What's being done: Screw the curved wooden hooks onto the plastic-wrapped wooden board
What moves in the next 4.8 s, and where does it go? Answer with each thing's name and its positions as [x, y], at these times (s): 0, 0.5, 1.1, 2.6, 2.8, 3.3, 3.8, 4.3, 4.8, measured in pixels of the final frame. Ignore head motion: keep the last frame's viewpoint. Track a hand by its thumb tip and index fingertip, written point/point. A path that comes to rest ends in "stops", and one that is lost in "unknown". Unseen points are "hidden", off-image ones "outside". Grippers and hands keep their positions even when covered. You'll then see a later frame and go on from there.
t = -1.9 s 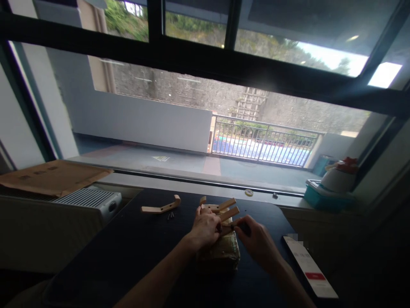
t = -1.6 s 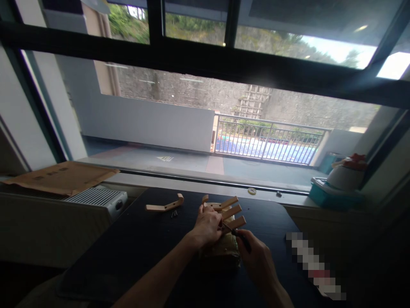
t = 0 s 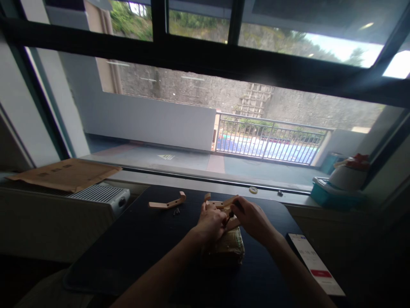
small black-handled screwdriver: [232, 213] [231, 207] stops
right hand: [233, 206]/[232, 208] [233, 198]/[229, 193] [230, 198]/[224, 192] [232, 198]/[224, 196] [232, 197]/[228, 196] [230, 197]/[225, 193] [233, 197]/[229, 193] stops

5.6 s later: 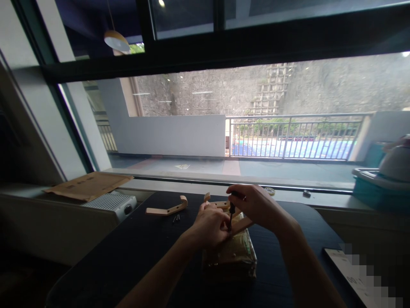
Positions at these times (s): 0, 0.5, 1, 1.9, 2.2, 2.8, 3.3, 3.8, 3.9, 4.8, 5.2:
small black-handled screwdriver: [232, 209] [230, 213] [233, 209] [229, 212] [230, 213] [229, 213] [240, 218] [235, 238] [234, 239] [235, 218] [233, 219]
right hand: [232, 197]/[226, 197] [229, 204]/[219, 199] [232, 198]/[234, 200] [228, 208]/[227, 210] [229, 206]/[229, 209] [227, 206]/[229, 208] [247, 222]/[248, 224] [242, 260]/[233, 238] [239, 256]/[232, 237] [236, 219]/[237, 221] [230, 221]/[234, 225]

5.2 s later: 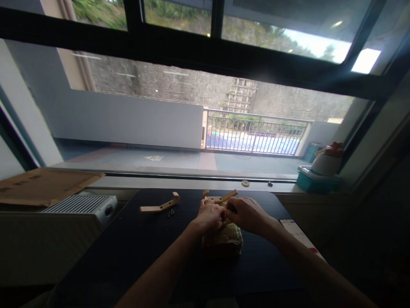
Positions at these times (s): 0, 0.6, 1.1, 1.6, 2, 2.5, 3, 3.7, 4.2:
right hand: [228, 210]/[230, 212] [226, 211]/[227, 213] [227, 208]/[222, 208] [221, 204]/[221, 202] [226, 201]/[224, 203] stops

